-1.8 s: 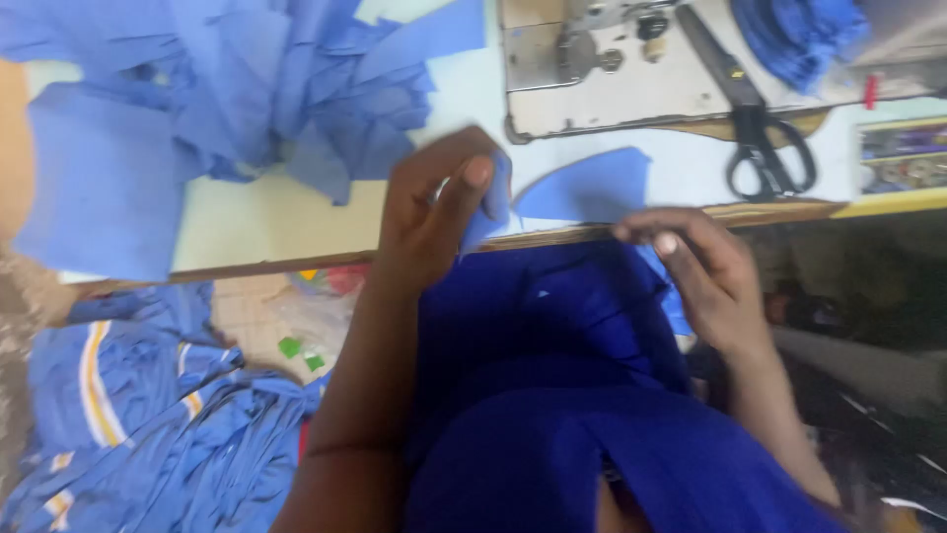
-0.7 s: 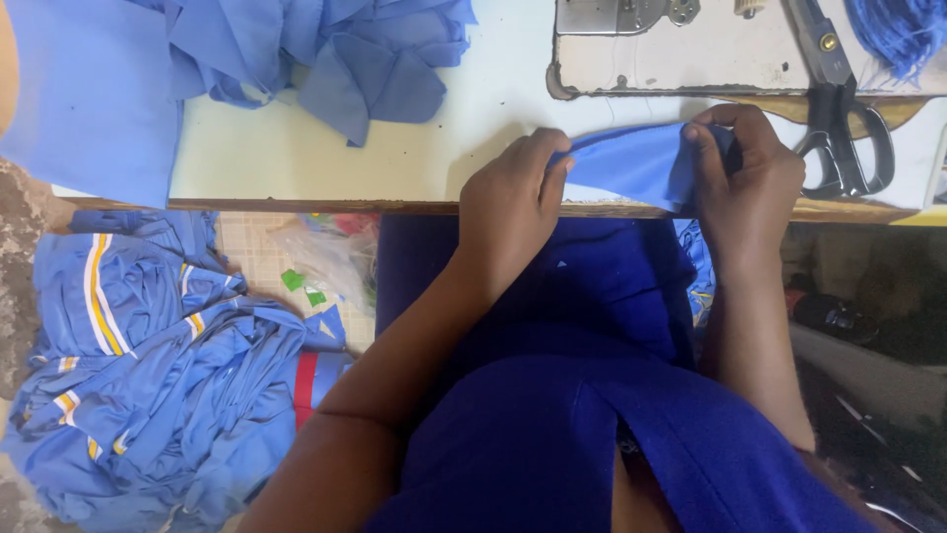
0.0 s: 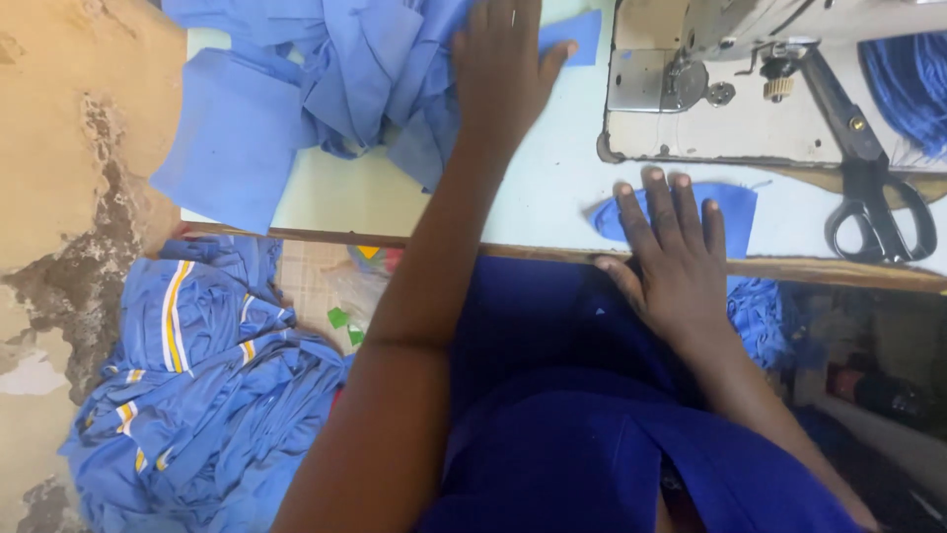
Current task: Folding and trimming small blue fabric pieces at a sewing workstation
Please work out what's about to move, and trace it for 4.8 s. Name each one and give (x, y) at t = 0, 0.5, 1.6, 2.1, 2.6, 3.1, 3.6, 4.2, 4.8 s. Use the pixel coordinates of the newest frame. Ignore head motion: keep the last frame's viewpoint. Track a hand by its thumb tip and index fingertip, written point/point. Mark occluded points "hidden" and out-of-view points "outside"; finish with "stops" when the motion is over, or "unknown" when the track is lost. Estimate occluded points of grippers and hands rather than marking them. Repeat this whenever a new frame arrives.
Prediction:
small blue fabric piece: (570, 40) (642, 231) (666, 218) (666, 217) (666, 217) (666, 217) hidden hidden hidden
small blue fabric piece: hidden hidden hidden hidden (446, 157) (644, 294) (666, 215) stops
small blue fabric piece: hidden hidden hidden (486, 165) (513, 168) (513, 168) (513, 168) (551, 226) (681, 266)
left hand: (570, 47)/outside (657, 268)/(630, 243) (613, 209)/(590, 188) (538, 199)/(538, 191) (450, 137)/(456, 125) (612, 277)/(643, 264) (605, 207)/(605, 195) (535, 218)/(549, 207) (614, 252)/(608, 255)
right hand: (597, 263)/(623, 190) (665, 235)/(665, 235) (716, 195)/(752, 169) (679, 224)/(681, 211) (579, 278)/(573, 248) (653, 288)/(652, 283) (719, 189)/(737, 180) (647, 254)/(655, 204) (715, 252)/(740, 250)

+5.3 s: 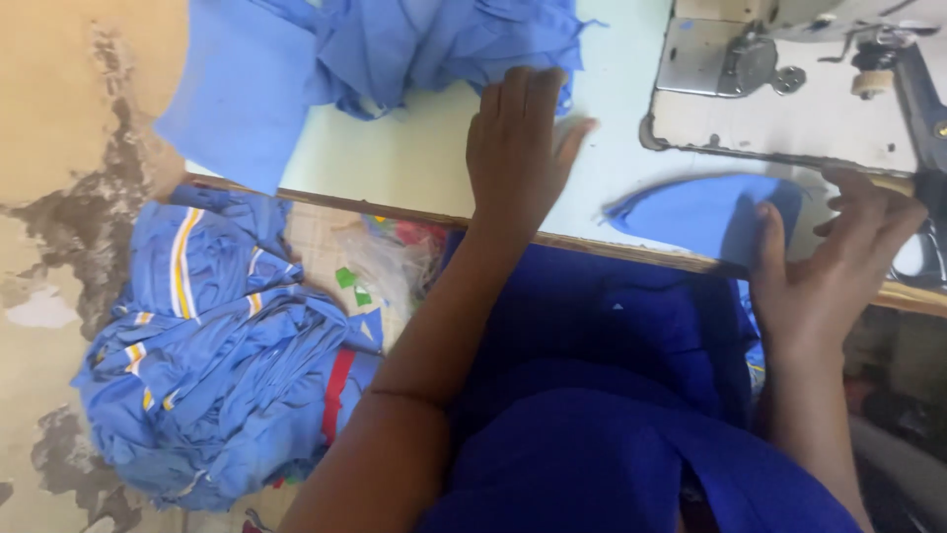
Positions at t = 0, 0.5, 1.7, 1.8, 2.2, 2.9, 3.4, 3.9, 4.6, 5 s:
small blue fabric piece: hidden (646, 323) (615, 295) (600, 292) (638, 381) (703, 214) (700, 225) (700, 225) (700, 225) hidden
small blue fabric piece: hidden hidden hidden hidden hidden hidden hidden (636, 278) (720, 307) (727, 236)
left hand: (592, 124)/(557, 83) (653, 266)/(665, 258) (611, 244)/(575, 266) (599, 294)/(555, 311) (644, 348)/(645, 342) (639, 200)/(642, 182) outside (629, 215)/(608, 153) (651, 258)/(650, 245) (653, 196)/(646, 185)
right hand: (767, 204)/(831, 173) (650, 284)/(670, 218) (621, 311)/(621, 301) (619, 311)/(614, 293) (655, 321)/(642, 291) (749, 179)/(758, 178) (718, 184)/(736, 186) (614, 296)/(659, 227) (744, 265)/(730, 259) (759, 206)/(792, 206)

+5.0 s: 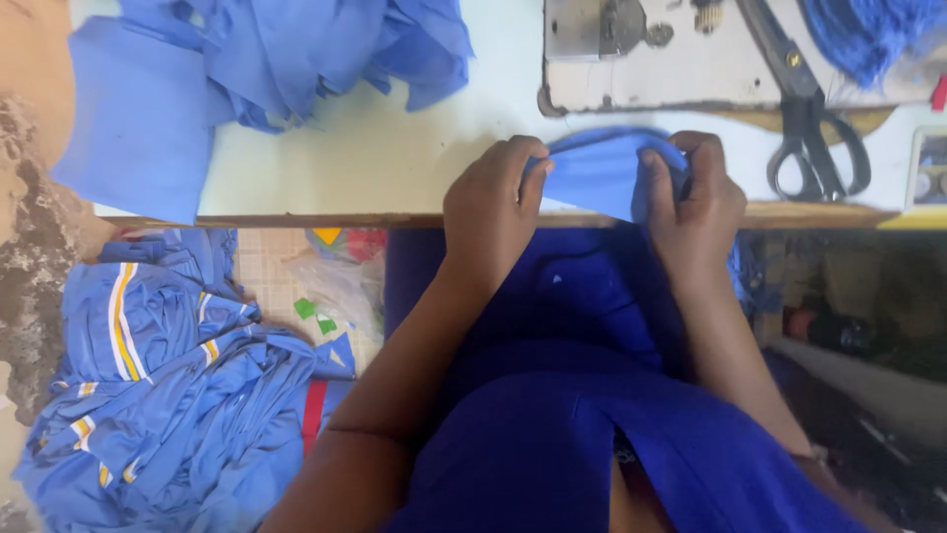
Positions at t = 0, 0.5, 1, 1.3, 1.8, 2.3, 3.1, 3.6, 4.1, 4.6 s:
small blue fabric piece: (607, 178) (579, 170) (579, 170) (579, 170) hidden hidden hidden hidden hidden hidden
small blue fabric piece: hidden hidden (530, 162) (593, 232) (589, 162) (601, 157) (601, 157) (601, 157) hidden hidden
small blue fabric piece: hidden hidden hidden hidden hidden hidden (616, 309) (612, 198) (597, 165) (597, 165)
left hand: (549, 159)/(541, 150) outside (480, 148)/(503, 128) (558, 225)/(566, 212) (530, 150)/(519, 152) outside (608, 250)/(610, 233) (528, 183)/(539, 186) (412, 50)/(402, 36) (428, 38)/(461, 10)
right hand: (646, 153)/(672, 148) (682, 151)/(715, 126) (661, 194)/(673, 150) (642, 190)/(638, 205) (655, 117)/(658, 110) (680, 141)/(695, 125) (588, 264)/(594, 261) (655, 167)/(666, 169) (672, 129)/(700, 125) (664, 140)/(667, 130)

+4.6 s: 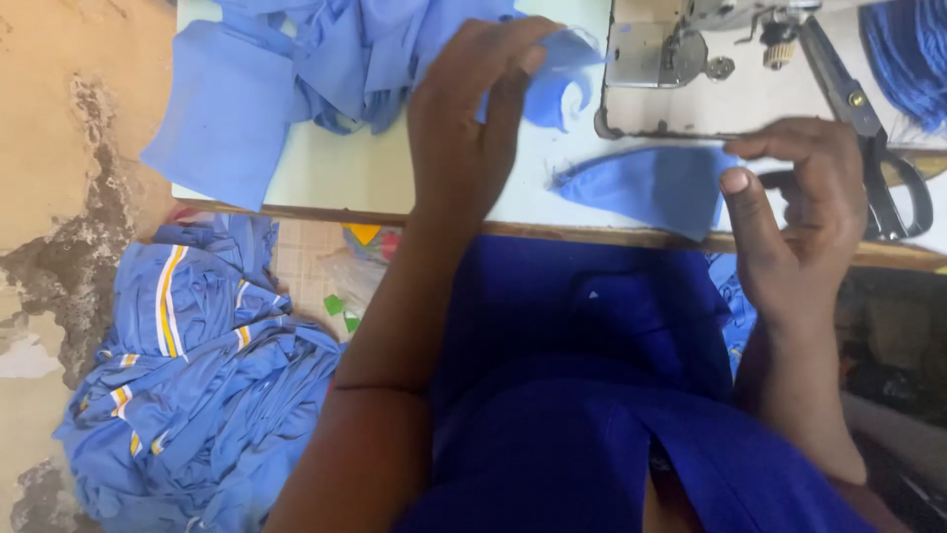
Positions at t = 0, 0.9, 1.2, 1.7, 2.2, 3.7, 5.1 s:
black-handled scissors: (863, 121) (863, 121) (863, 121) (863, 121) (863, 121) (863, 121) (838, 170)
stack of curved blue fabric pieces: (654, 187) (654, 187) (654, 187) (654, 187) (654, 187) (649, 192) (618, 232)
small blue fabric piece: (550, 77) (642, 178) (661, 179) (661, 179) (661, 179) hidden hidden
pointed blue fabric piece: hidden (542, 115) (562, 128) (596, 243) (563, 115) (520, 157) (520, 157)
left hand: (528, 52)/(556, 29) (594, 160)/(582, 152) (551, 110)/(563, 109) (587, 226)/(592, 210) (464, 18)/(463, 23) (594, 206)/(574, 201) (625, 246)/(602, 253)
right hand: (735, 162)/(736, 153) (693, 150)/(710, 143) (736, 143)/(757, 124) (596, 226)/(595, 228) (540, 199)/(545, 147) (676, 185)/(671, 160) (819, 256)/(863, 221)

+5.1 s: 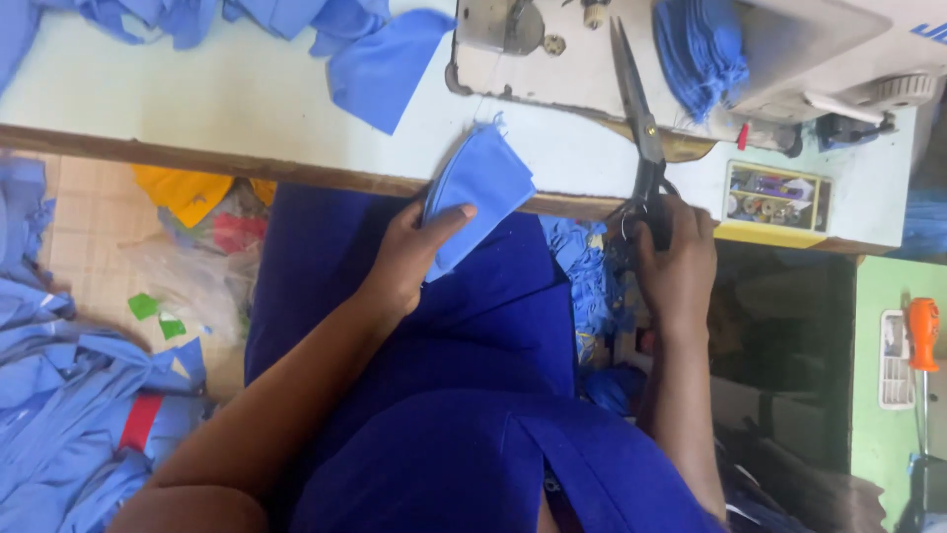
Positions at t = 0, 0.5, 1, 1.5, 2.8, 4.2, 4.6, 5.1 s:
black-handled scissors: (648, 155) (575, 330) (564, 321) (558, 310) (549, 302) (653, 128) (643, 144) (651, 147)
stack of curved blue fabric pieces: (478, 192) (486, 218) (504, 224) (512, 221) (520, 252) (634, 176) (725, 62) (693, 70)
left hand: (485, 205)/(464, 215) (475, 223)/(480, 228) (507, 230)/(504, 238) (514, 229)/(509, 235) (526, 226)/(532, 231) (634, 127)/(626, 126) outside (682, 56)/(689, 59)
right hand: (637, 227)/(666, 197) (597, 391)/(573, 384) (568, 394)/(561, 367) (537, 359)/(552, 358) (533, 340)/(546, 348) (688, 181)/(654, 159) (757, 49)/(744, 65) (612, 218)/(652, 174)

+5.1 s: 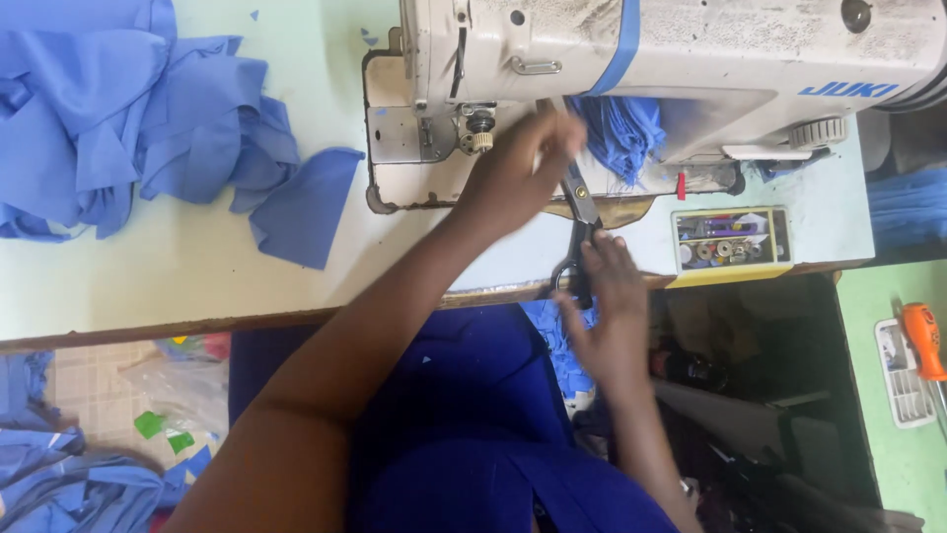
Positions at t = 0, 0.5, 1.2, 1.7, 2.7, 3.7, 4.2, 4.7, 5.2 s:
black-handled scissors: (583, 212) (555, 153) stops
pointed blue fabric piece: (308, 210) (340, 226) (370, 313) (412, 252) (411, 251) (411, 251) hidden hidden hidden
pointed blue fabric piece: hidden hidden hidden hidden (288, 391) (380, 332) (375, 251) (362, 248) (362, 248)
small blue fabric piece: hidden hidden hidden hidden hidden hidden hidden (240, 80) (399, 294)
left hand: (574, 145)/(582, 144) (397, 321)/(378, 272) (317, 290)/(327, 295) (314, 191)/(321, 194) (333, 322)/(357, 306) (364, 276)/(368, 268) (356, 238)/(356, 241) (192, 76)/(202, 69) (358, 335)/(368, 302)
right hand: (554, 294)/(582, 246) (486, 235)/(480, 196) (394, 249)/(394, 251) (451, 219)/(452, 203) (337, 408)/(350, 339) (477, 274)/(482, 276) (465, 212)/(491, 198) (393, 288)/(397, 216) (421, 290)/(420, 286)

